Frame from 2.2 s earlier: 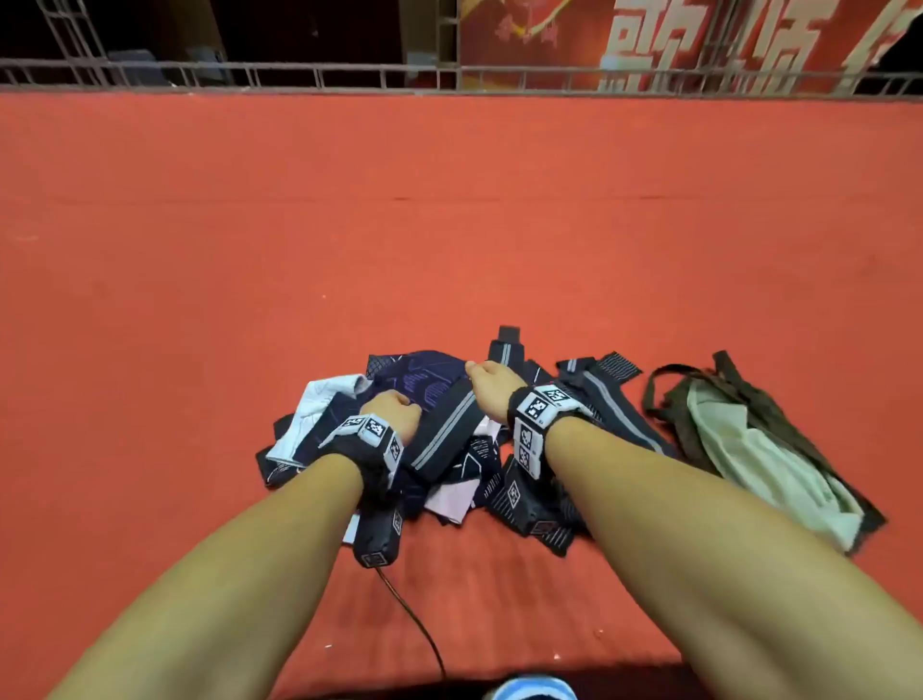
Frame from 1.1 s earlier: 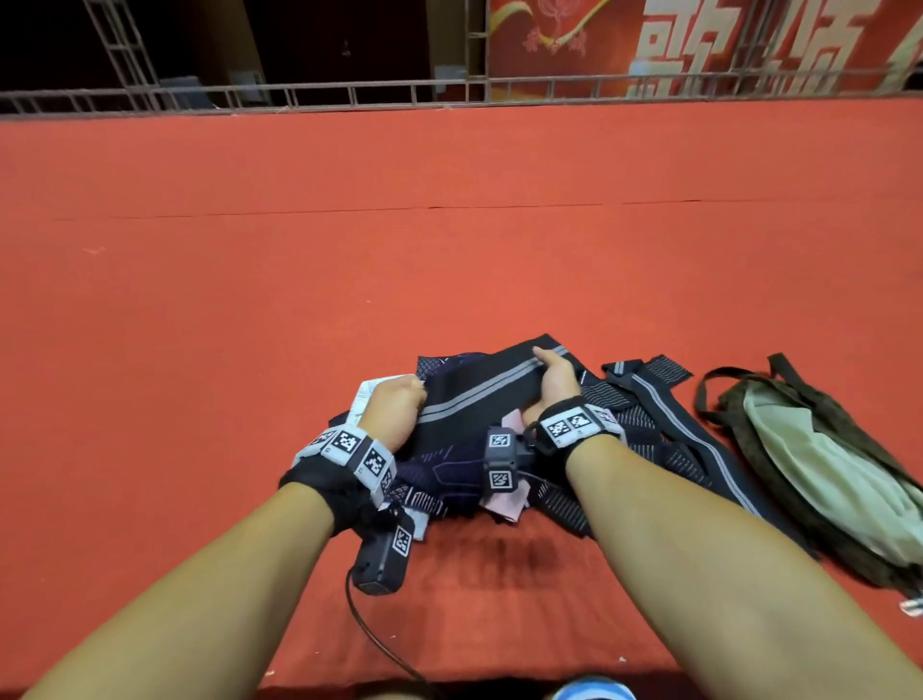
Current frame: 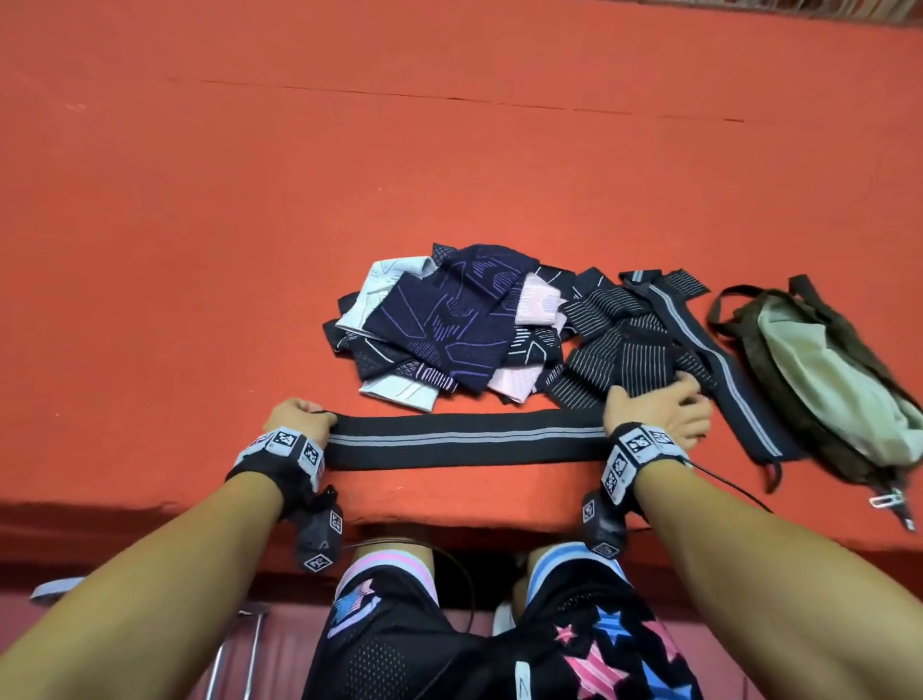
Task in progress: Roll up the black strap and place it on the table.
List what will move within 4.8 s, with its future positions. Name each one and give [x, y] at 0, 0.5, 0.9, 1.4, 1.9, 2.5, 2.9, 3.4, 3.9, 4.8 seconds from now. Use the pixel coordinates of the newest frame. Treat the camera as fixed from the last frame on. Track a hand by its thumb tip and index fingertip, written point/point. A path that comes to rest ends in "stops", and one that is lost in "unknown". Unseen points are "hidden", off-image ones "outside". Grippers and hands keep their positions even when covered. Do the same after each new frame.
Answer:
black strap with grey center stripes: [498, 437] [517, 433] [532, 436] [518, 439] [519, 438] [512, 436] [507, 435] [503, 438] [505, 437] [420, 448]
left hand: [332, 419]/[324, 417] [366, 402]/[343, 413] [382, 383]/[387, 426] [382, 431]/[372, 418] [373, 435]/[372, 425] [390, 424]/[390, 418] [380, 435]/[397, 424] [390, 440]/[372, 420] [381, 438]/[373, 424] [392, 442]/[401, 424]
right hand: [620, 395]/[674, 384] [393, 426]/[398, 433] [391, 421]/[397, 441] [407, 437]/[410, 435] [404, 440]/[412, 434] [391, 413]/[396, 438] [406, 425]/[416, 423] [407, 437]/[394, 411] [398, 447]/[393, 429] [416, 438]/[429, 415]

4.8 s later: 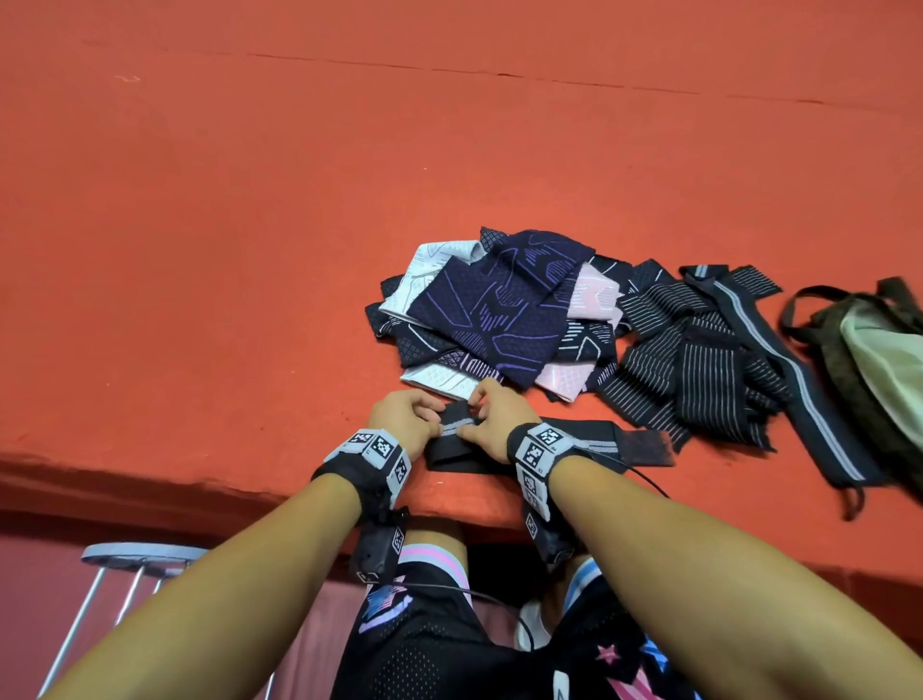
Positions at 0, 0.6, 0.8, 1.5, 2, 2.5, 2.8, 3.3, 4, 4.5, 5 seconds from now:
black strap with grey center stripes: [461, 442] [456, 443] [453, 437] [479, 443] [490, 444] [475, 443] [507, 451] [503, 448] [496, 446] [536, 451] [536, 450]
left hand: [433, 433]/[444, 415] [439, 436]/[430, 429] [442, 419]/[432, 411] [455, 424]/[471, 418] [479, 435]/[462, 434] [472, 428]/[449, 414] [504, 442]/[491, 432] [491, 444]/[472, 418] [492, 419]/[478, 411] [539, 440]/[525, 418] [533, 444]/[514, 423]
right hand: [458, 430]/[473, 408] [456, 448]/[472, 439] [452, 441]/[460, 436] [491, 431]/[491, 417] [506, 433]/[513, 433] [478, 415]/[473, 443] [491, 418]/[514, 452] [513, 437]/[521, 422] [498, 445]/[500, 444] [558, 438]/[572, 433] [547, 438]/[561, 445]

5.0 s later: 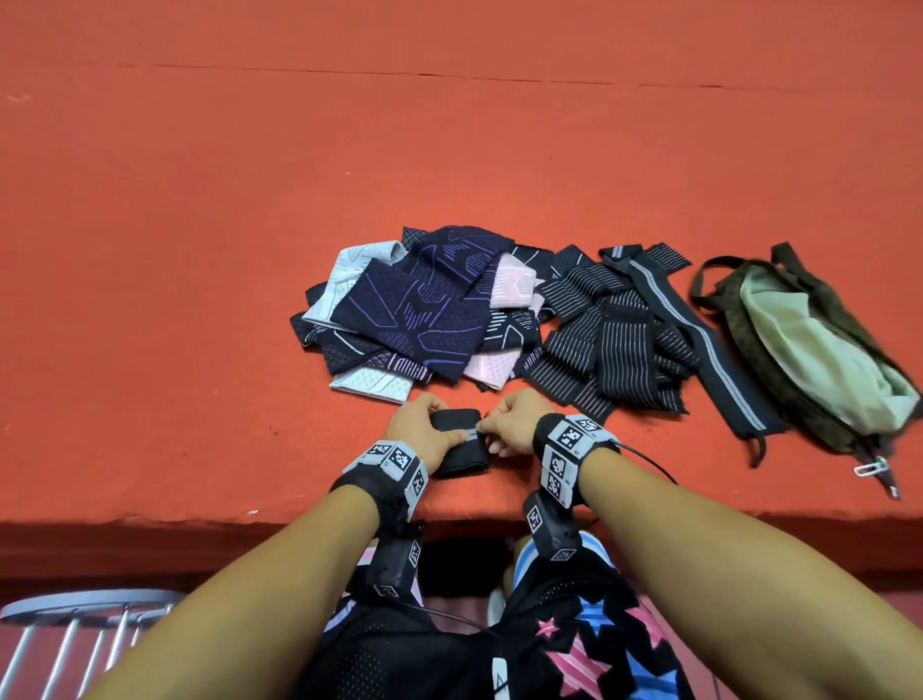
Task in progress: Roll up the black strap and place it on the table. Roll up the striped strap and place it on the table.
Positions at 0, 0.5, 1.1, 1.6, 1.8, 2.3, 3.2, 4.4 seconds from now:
black strap with grey center stripes: [461, 440] [456, 441] [406, 387] [249, 327] [214, 317] stops
black pinstriped strap: [583, 287] [583, 287] [583, 287] hidden hidden hidden hidden [597, 251]
left hand: [466, 435]/[445, 417] [453, 433]/[445, 415] [398, 368]/[375, 356] [239, 329]/[225, 325] [204, 318]/[185, 307] [204, 316]/[194, 308] [416, 257]/[421, 243] [558, 261]/[543, 269]
right hand: [478, 427]/[491, 432] [458, 434]/[484, 425] [396, 382]/[424, 373] [249, 332]/[264, 299] [205, 336]/[228, 302] [217, 327]/[229, 292] [459, 247]/[478, 223] [581, 270]/[575, 277]

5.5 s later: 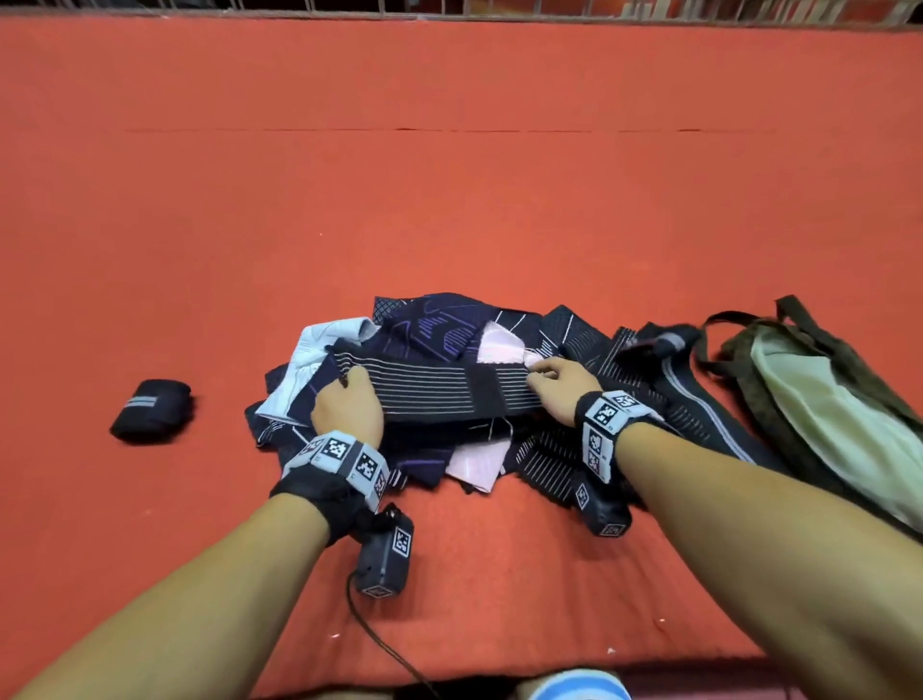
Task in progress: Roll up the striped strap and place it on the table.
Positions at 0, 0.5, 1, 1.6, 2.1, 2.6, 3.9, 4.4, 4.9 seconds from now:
black pinstriped strap: [440, 391] [421, 403] [399, 412] [411, 562] [417, 559] [395, 562] [413, 571] [383, 579] [418, 577]
left hand: [350, 370]/[360, 391] [321, 369]/[334, 393] [269, 400]/[274, 390] [277, 493]/[310, 513] [275, 531]/[279, 529] [264, 538]/[261, 553] [336, 547]/[314, 539] [343, 534]/[322, 550] [381, 531]/[371, 544]
right hand: [527, 379]/[526, 374] [499, 419]/[508, 376] [515, 411]/[539, 414] [463, 548]/[516, 542] [515, 527]/[556, 525] [449, 522]/[457, 520] [351, 553]/[360, 534] [362, 564]/[370, 556] [380, 518]/[380, 543]

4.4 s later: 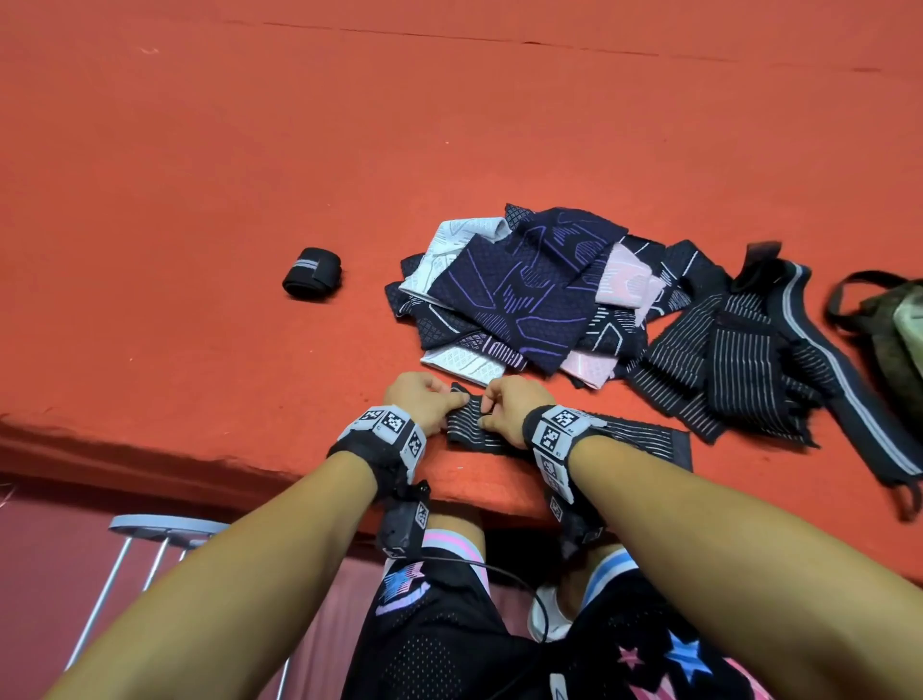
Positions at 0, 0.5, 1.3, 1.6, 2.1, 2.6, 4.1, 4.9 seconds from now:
black pinstriped strap: [498, 437] [526, 440] [518, 437] [517, 435] [509, 433] [525, 432] [546, 443] [523, 441]
left hand: [468, 395]/[452, 404] [501, 399]/[493, 406] [498, 417]/[489, 410] [496, 417]/[492, 411] [498, 403]/[493, 398] [504, 416]/[519, 406] [524, 436]/[516, 408] [527, 434]/[514, 419]
right hand: [478, 425]/[488, 417] [502, 389]/[502, 407] [520, 419]/[532, 403] [529, 421]/[537, 406] [507, 375]/[503, 413] [545, 420]/[547, 408] [572, 435]/[590, 414] [528, 408]/[546, 418]

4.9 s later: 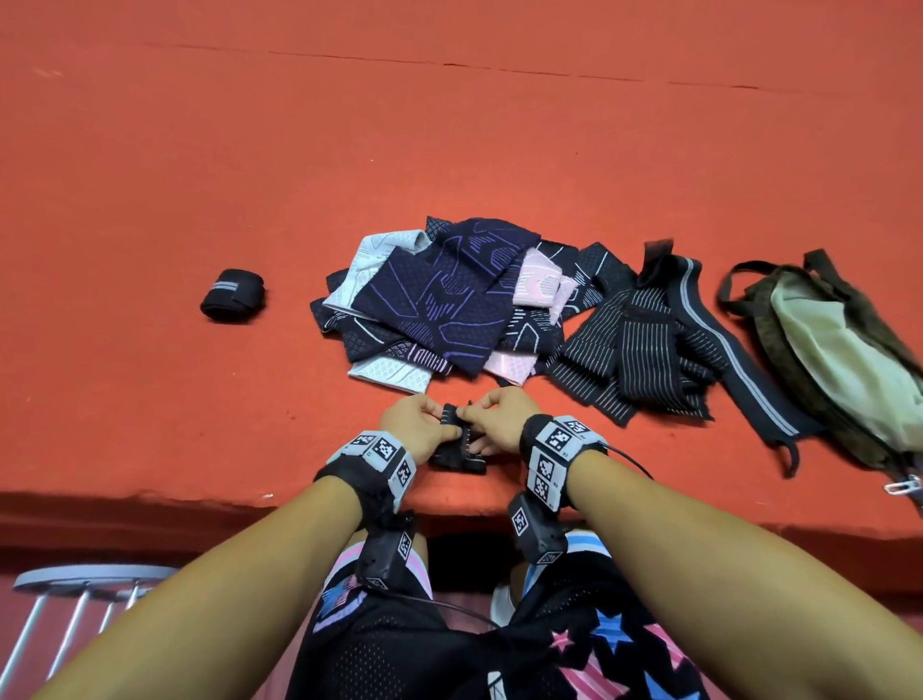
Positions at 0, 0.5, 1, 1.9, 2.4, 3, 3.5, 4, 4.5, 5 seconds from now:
black pinstriped strap: [459, 443] [459, 441] [335, 330] [235, 339] [218, 340] stops
black pinstriped strap: [648, 359] [648, 359] [648, 359] [648, 359] [648, 359] [648, 359] [630, 356] [596, 331] [517, 332] [495, 339]
left hand: [458, 434]/[444, 422] [448, 433]/[440, 418] [316, 322]/[300, 311] [209, 335]/[198, 332] [264, 285]/[258, 279] [546, 305]/[553, 301] [621, 339]/[606, 336] [596, 313]/[592, 318] [483, 344]/[474, 357] [412, 371]/[411, 372]
right hand: [456, 409]/[473, 417] [456, 430]/[470, 417] [335, 322]/[350, 303] [226, 343]/[231, 331] [298, 306]/[308, 286] [585, 321]/[581, 309] [645, 349]/[651, 328] [610, 312]/[614, 297] [581, 303]/[607, 262] [602, 308]/[645, 279]

